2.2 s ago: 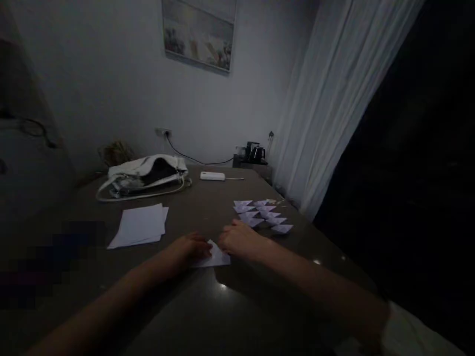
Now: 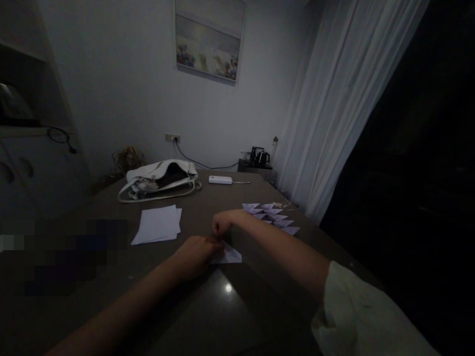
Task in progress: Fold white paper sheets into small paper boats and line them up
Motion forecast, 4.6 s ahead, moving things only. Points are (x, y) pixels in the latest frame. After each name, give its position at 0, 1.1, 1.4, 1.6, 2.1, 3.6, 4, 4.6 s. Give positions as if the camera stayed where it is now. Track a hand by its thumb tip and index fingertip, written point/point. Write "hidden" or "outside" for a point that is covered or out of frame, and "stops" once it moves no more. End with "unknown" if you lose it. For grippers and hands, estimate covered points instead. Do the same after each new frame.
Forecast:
left hand: (213, 256)/(223, 259) (213, 257)/(227, 256) (212, 258)/(227, 258) (212, 258)/(226, 259) (212, 259)/(227, 258) (221, 263)/(226, 261) (221, 266)/(225, 256) (221, 252)/(226, 254)
right hand: (221, 240)/(220, 238) (218, 240)/(212, 244) (221, 238)/(216, 240) (222, 238)/(218, 238) (225, 239)/(220, 238) (231, 267)/(226, 253) (232, 267)/(229, 256) (232, 252)/(228, 255)

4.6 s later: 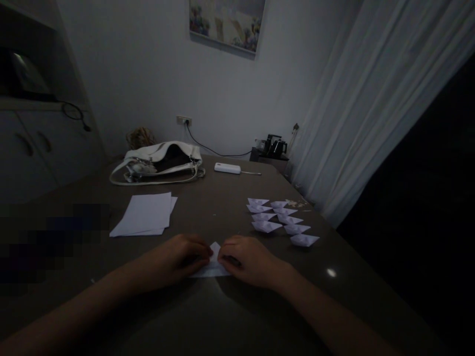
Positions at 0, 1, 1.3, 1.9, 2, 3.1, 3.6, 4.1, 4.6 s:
left hand: (207, 262)/(215, 264) (206, 257)/(213, 259) (206, 256)/(214, 259) (205, 256)/(215, 261) (205, 256)/(215, 262) (204, 257)/(214, 264) (194, 257)/(212, 263) (208, 265)/(215, 263) (209, 261)/(214, 263)
right hand: (223, 262)/(219, 265) (214, 258)/(215, 256) (214, 259)/(215, 256) (216, 258)/(220, 250) (217, 258)/(220, 251) (230, 260)/(221, 260) (232, 260)/(207, 268) stops

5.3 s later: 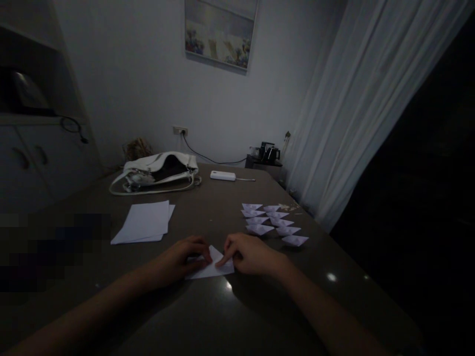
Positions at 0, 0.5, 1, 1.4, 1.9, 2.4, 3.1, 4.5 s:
folded white paper sheet: (212, 265) (214, 264) (217, 258) (216, 259) (213, 260) (212, 259) (212, 259) (210, 238)
left hand: (206, 262)/(211, 264) (207, 261)/(210, 264) (206, 268)/(227, 264) (209, 267)/(222, 264) (203, 254)/(196, 265) (195, 250)/(185, 261) (197, 252)/(188, 260) (200, 239)/(202, 229)
right hand: (237, 258)/(216, 264) (253, 254)/(234, 263) (252, 254)/(234, 263) (250, 254)/(234, 263) (250, 254)/(234, 263) (251, 254)/(234, 263) (247, 253)/(233, 264) (224, 241)/(221, 227)

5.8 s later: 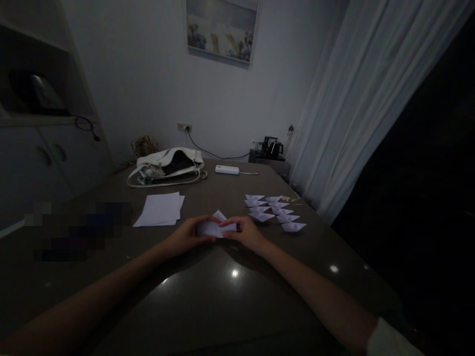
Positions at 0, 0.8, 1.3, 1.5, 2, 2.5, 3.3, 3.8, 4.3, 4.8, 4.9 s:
right hand: (222, 235)/(219, 227) (221, 239)/(216, 231) (219, 238)/(216, 228) (221, 234)/(218, 223) (223, 230)/(219, 218) (225, 226)/(222, 215) (225, 224)/(226, 221) (226, 223)/(226, 223) (226, 222)/(228, 222) (226, 223)/(227, 219) (226, 224)/(223, 218)

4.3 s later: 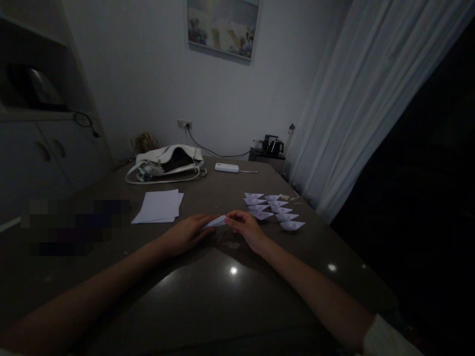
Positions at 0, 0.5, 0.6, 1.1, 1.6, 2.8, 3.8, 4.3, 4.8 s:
folded white paper sheet: (217, 222) (217, 223) (217, 223) (216, 227) (217, 227) (217, 231) (219, 230) (220, 229) (221, 226)
left hand: (214, 230)/(223, 219) (215, 231)/(223, 219) (215, 231)/(224, 220) (217, 234)/(225, 227) (216, 230)/(223, 229) (218, 226)/(220, 238) (218, 227)/(219, 237) (218, 227)/(219, 236) (218, 227)/(222, 232)

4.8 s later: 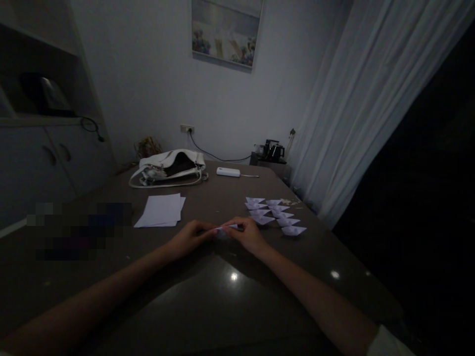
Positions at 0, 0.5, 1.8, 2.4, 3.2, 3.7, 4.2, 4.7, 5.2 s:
folded white paper sheet: (223, 230) (223, 231) (222, 234) (223, 232) (218, 238) (224, 228) (226, 225) (214, 242) (220, 237)
left hand: (219, 231)/(223, 236) (220, 232)/(222, 238) (219, 229)/(220, 239) (217, 227)/(220, 233) (219, 234)/(217, 244) (216, 228)/(216, 238) (215, 224)/(212, 235) (219, 233)/(208, 249) (221, 234)/(212, 251)
right hand: (223, 228)/(221, 228) (222, 228)/(220, 229) (223, 228)/(222, 229) (226, 225)/(226, 226) (222, 227)/(220, 231) (232, 215)/(229, 221) (238, 210)/(235, 217) (225, 223)/(224, 231) (229, 218)/(228, 225)

